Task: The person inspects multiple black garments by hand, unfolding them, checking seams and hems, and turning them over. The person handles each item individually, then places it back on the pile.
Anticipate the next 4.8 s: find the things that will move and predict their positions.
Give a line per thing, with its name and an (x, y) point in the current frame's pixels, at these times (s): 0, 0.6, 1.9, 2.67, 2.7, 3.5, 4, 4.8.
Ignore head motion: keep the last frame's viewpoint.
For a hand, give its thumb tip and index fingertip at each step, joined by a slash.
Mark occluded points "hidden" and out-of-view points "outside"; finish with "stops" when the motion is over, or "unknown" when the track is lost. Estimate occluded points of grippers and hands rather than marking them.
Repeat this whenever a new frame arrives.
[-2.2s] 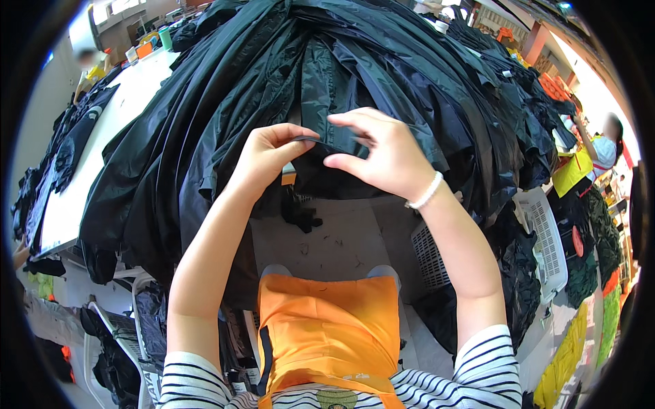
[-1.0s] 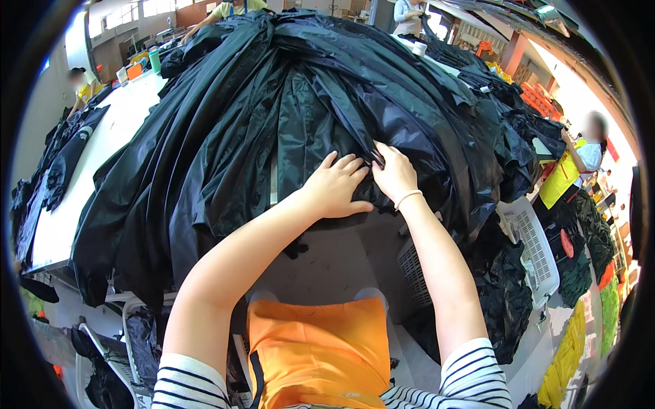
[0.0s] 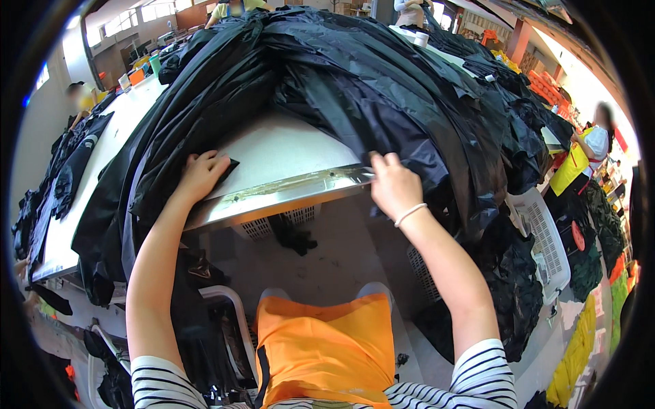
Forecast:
black garment: (210, 138) (197, 196) stops
black garment: (348, 118) (310, 144) (298, 150) (293, 158) (291, 159) (285, 158) (285, 157) (295, 139)
small thread snips: (366, 174) (356, 208) (362, 210) (332, 183) (332, 181) (349, 184) (344, 176) (334, 179)
left hand: (225, 158)/(221, 157) (320, 221)/(306, 187) (247, 190)/(259, 189) (311, 223)/(298, 207) (316, 225)/(304, 211) (306, 219)/(302, 206) (312, 219)/(306, 205) (310, 208)/(312, 207)
right hand: (376, 175)/(375, 160) (323, 221)/(321, 172) (359, 211)/(352, 178) (306, 177)/(307, 179) (305, 175)/(305, 179) (320, 190)/(325, 181) (316, 177)/(314, 176) (287, 169)/(297, 163)

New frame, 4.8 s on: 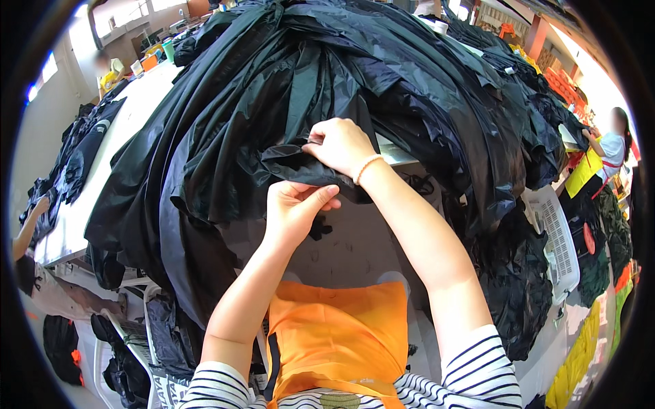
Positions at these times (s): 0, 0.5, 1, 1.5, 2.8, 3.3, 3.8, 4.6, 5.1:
black garment: (317, 118) (306, 116) (314, 123) (315, 126) (311, 127) (316, 127) (318, 129) (323, 135) (314, 132)
small thread snips: (359, 157) (352, 159) (371, 170) (368, 176) (355, 187) (362, 193) (382, 195) hidden hidden
left hand: (333, 188)/(334, 187) (323, 166)/(326, 159) (337, 182)/(341, 188) (325, 178)/(330, 177) (332, 193)/(334, 186) (341, 198)/(346, 199) (339, 196)/(348, 197) (316, 186)/(332, 193) (330, 197)/(334, 200)
right hand: (308, 149)/(317, 143) (326, 162)/(323, 151) (349, 165)/(353, 162) (365, 185)/(368, 168) (334, 206)/(342, 176) (352, 193)/(348, 187) (348, 196)/(355, 201) (369, 253)/(378, 254) (347, 181)/(349, 172)

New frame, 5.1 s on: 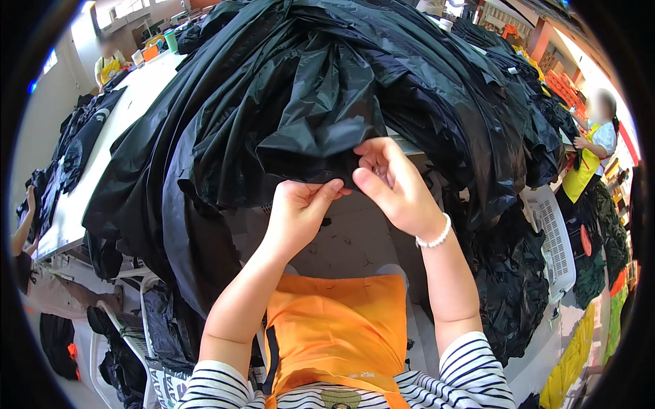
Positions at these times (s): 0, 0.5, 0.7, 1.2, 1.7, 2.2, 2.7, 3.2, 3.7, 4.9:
black garment: (324, 118) (327, 119) (323, 119) (324, 117) (325, 116) (327, 119) (327, 120) (330, 123) (326, 132) (328, 127)
small thread snips: hidden (363, 179) (360, 176) (361, 174) (364, 175) (389, 178) (382, 186) (395, 187) (407, 182) (355, 176)
left hand: (338, 183)/(342, 186) (336, 182)/(339, 179) (333, 183)/(337, 178) (334, 181)/(340, 174) (333, 178)/(339, 172) (333, 177)/(340, 175) (327, 175)/(335, 177) (347, 180)/(352, 177) (357, 193)/(355, 180) (309, 145)/(321, 154)
right hand: (358, 166)/(359, 158) (348, 184)/(359, 172) (344, 182)/(355, 170) (343, 181)/(353, 168) (346, 181)/(356, 170) (362, 170)/(367, 171) (357, 179)/(364, 173) (369, 172)/(374, 173) (383, 177)/(379, 191) (352, 170)/(354, 161)

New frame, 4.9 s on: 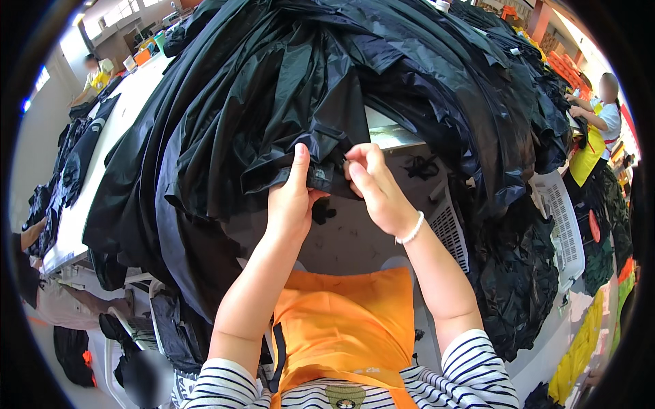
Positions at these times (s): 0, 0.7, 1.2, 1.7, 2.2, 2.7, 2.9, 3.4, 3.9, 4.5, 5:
black garment: (317, 123) (317, 126) (283, 120) (238, 99) (244, 111) hidden hidden hidden hidden hidden hidden
black garment: hidden hidden hidden hidden (336, 23) (327, 105) (319, 118) (324, 105) (314, 106) (309, 115) (320, 111)
small thread snips: (350, 174) (344, 185) hidden hidden hidden (306, 190) hidden hidden hidden (330, 167) (325, 174)
left hand: (298, 144)/(313, 152) (300, 146)/(313, 160) (268, 225)/(302, 270) (266, 121)/(274, 111) (270, 112)/(277, 103) (282, 133)/(286, 102) (258, 191)/(284, 163) (267, 157)/(270, 155) (291, 177)/(302, 160) (289, 175)/(289, 173) (289, 168)/(288, 167)
right hand: (346, 168)/(348, 158) (341, 194)/(348, 182) (312, 183)/(310, 148) (351, 102)/(345, 87) (337, 16)/(351, 22) (305, 196)/(311, 186) (338, 195)/(331, 169) (380, 129)/(388, 133) (354, 134)/(357, 134) (324, 179)/(326, 163) (322, 181)/(328, 174)

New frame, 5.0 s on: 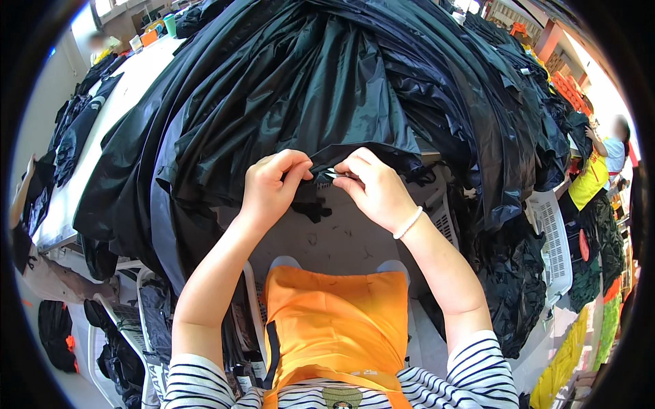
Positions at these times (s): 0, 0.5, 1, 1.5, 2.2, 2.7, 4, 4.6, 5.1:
black garment: (343, 110) (341, 112) (342, 112) (345, 108) (344, 108) (345, 105) (341, 95) (336, 91) (284, 118)
small thread snips: (341, 175) (349, 171) (346, 171) (350, 169) (359, 149) (356, 163) (326, 159) (324, 156) hidden
left hand: (305, 165)/(304, 164) (307, 172)/(305, 172) (319, 187)/(313, 181) (314, 177)/(314, 181) (312, 174)/(308, 179) (315, 173)/(314, 176) (308, 157)/(309, 163) (307, 158)/(308, 163) (219, 148)/(224, 142)
right hand: (338, 182)/(343, 175) (339, 182)/(343, 168) (340, 181)/(343, 168) (331, 176)/(332, 167) (340, 151)/(340, 158) (332, 169)/(329, 156) (332, 162)/(336, 160) (329, 160)/(334, 157) (311, 178)/(328, 106)

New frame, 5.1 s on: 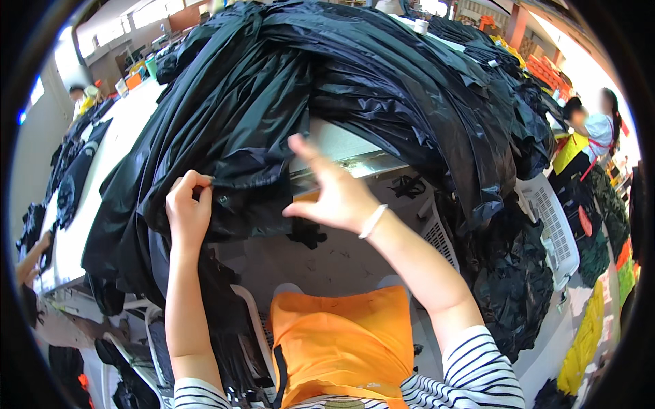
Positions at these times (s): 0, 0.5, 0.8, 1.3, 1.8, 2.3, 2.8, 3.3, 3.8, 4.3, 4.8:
black garment: (256, 158) (260, 135) (273, 185) stops
black garment: (435, 118) (435, 118) (435, 118) (353, 192) (354, 219) (376, 215) (377, 217) (370, 209) (370, 209) (369, 199) (371, 201)
small thread snips: hidden hidden hidden hidden hidden hidden (435, 268) (420, 270) (430, 263) (426, 246) (413, 264)
left hand: (207, 189)/(211, 184) (277, 159)/(275, 142) (282, 159)/(281, 143) (325, 208)/(339, 217) (315, 205)/(337, 212) (344, 282)/(327, 260) (373, 267)/(380, 270) (380, 257)/(383, 263) (389, 277)/(391, 261) (388, 260)/(385, 252) (393, 267)/(391, 257)
right hand: (289, 207)/(296, 140) (341, 197)/(337, 172) (471, 193)/(476, 182) (389, 274)/(395, 241) (405, 283)/(410, 256) (420, 259)/(424, 265) (412, 272)/(414, 257) (396, 275)/(402, 265) (404, 261)/(410, 260) (422, 256)/(431, 242) (406, 268)/(412, 260)

